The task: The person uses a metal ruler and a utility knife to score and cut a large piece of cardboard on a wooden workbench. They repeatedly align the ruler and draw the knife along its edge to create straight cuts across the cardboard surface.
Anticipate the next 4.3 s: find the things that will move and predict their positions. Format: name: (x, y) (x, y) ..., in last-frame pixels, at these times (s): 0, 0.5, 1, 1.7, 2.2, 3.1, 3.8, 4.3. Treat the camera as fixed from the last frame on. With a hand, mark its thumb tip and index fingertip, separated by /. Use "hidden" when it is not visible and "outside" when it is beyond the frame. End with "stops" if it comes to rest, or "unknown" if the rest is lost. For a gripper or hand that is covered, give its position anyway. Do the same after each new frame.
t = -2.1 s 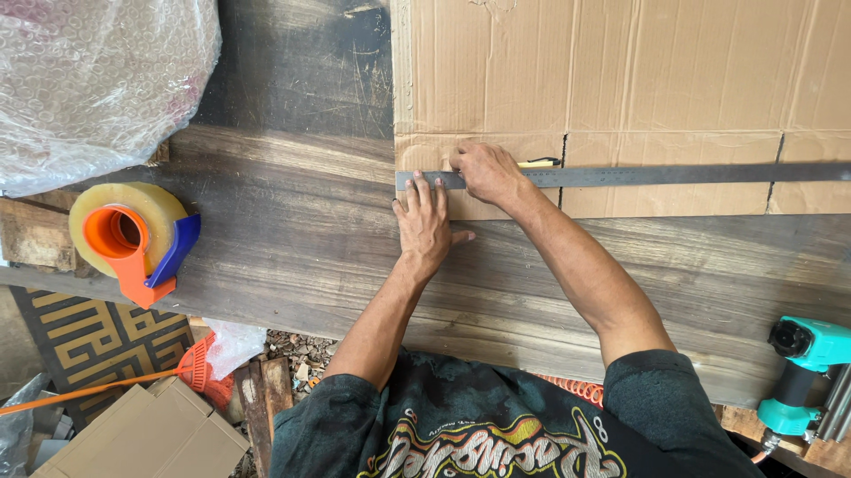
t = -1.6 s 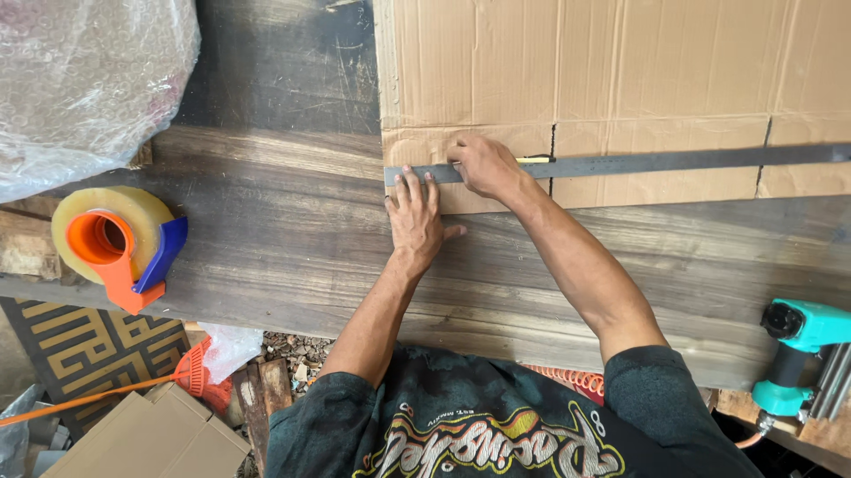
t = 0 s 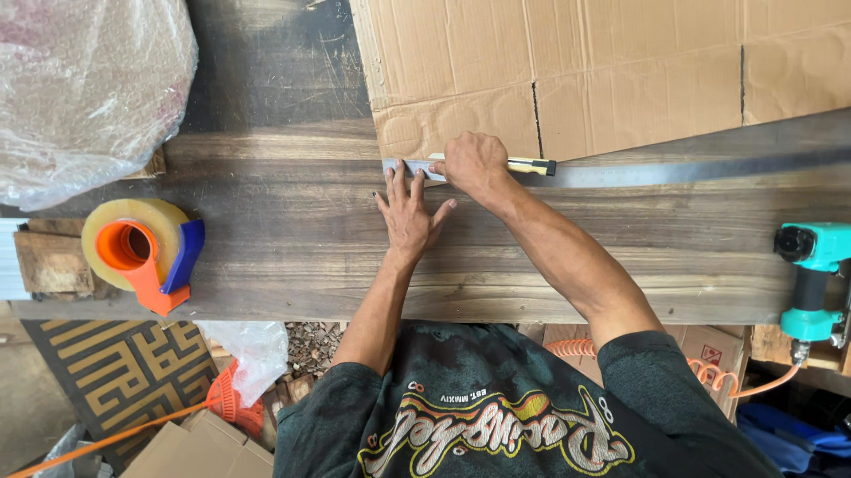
long metal ruler: (632, 175) (597, 267) (458, 277) (447, 276) stops
yellow utility knife: (520, 165) (501, 182) (496, 216) (440, 182) (439, 182) (452, 179) stops
left hand: (458, 203)/(423, 172) (439, 197)/(409, 163) (438, 216)/(424, 153) (437, 227)/(421, 157) stops
right hand: (434, 165)/(459, 162) (421, 170)/(447, 171) (429, 185)/(446, 190) (424, 183)/(437, 195) (419, 196)/(434, 209) (437, 199)/(444, 182) (436, 196)/(440, 195) (434, 195)/(438, 192)

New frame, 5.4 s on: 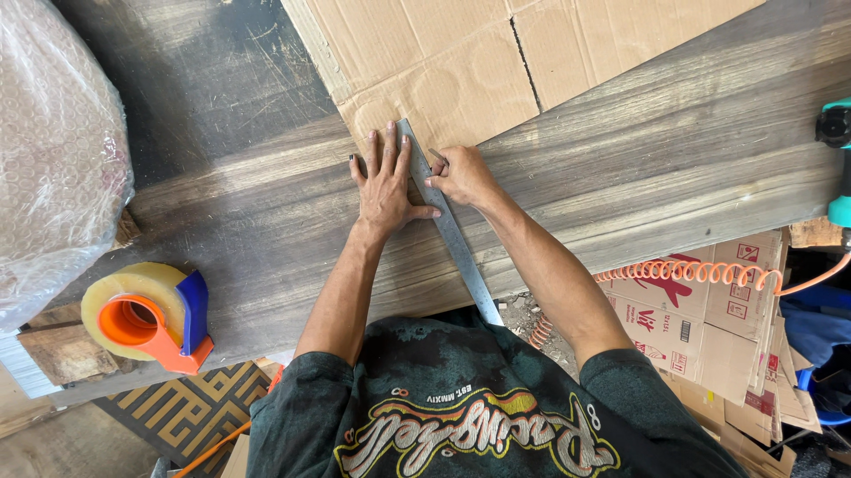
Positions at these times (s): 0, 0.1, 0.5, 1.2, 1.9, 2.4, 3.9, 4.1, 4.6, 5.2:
yellow utility knife: (440, 157) (440, 157) (439, 158) (440, 161) (439, 161) (437, 160) (445, 156) (470, 183) (454, 167) (428, 152)
right hand: (430, 181)/(432, 176) (430, 180)/(432, 175) (430, 181)/(433, 177) (430, 181)/(433, 179) (429, 180)/(433, 176) (429, 179)/(433, 176) (431, 178)/(437, 171) (442, 154)/(445, 149) (448, 149)/(443, 130) (423, 151)/(422, 141)

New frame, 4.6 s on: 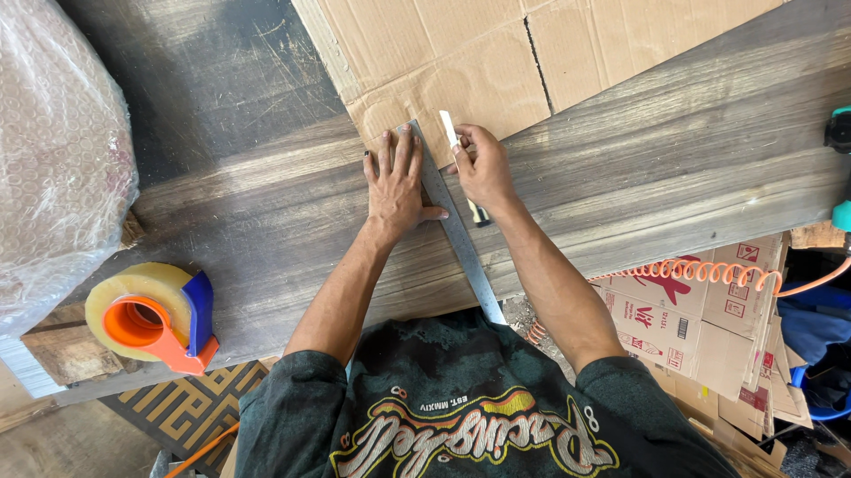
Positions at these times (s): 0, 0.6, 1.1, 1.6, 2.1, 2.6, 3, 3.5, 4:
long metal ruler: (469, 262) (470, 261) (470, 262) (470, 261) (469, 262) (469, 262) (470, 264) (471, 267) (470, 284)
yellow utility knife: (464, 169) (438, 153) (432, 149) (431, 151) (440, 169) (449, 189) (450, 192) (456, 197) (446, 202)
left hand: (446, 220)/(417, 142) (444, 220)/(417, 142) (443, 221)/(418, 142) (442, 221)/(417, 140) (441, 220)/(417, 140) (437, 217)/(415, 140) (440, 219)/(416, 141) (445, 222)/(413, 143) (432, 233)/(402, 154)
right hand: (458, 151)/(454, 131) (433, 152)/(432, 142) (427, 152)/(428, 143) (428, 155)/(430, 148) (435, 170)/(437, 164) (444, 189)/(446, 185) (447, 193)/(449, 190) (452, 201)/(454, 195) (437, 199)/(446, 199)

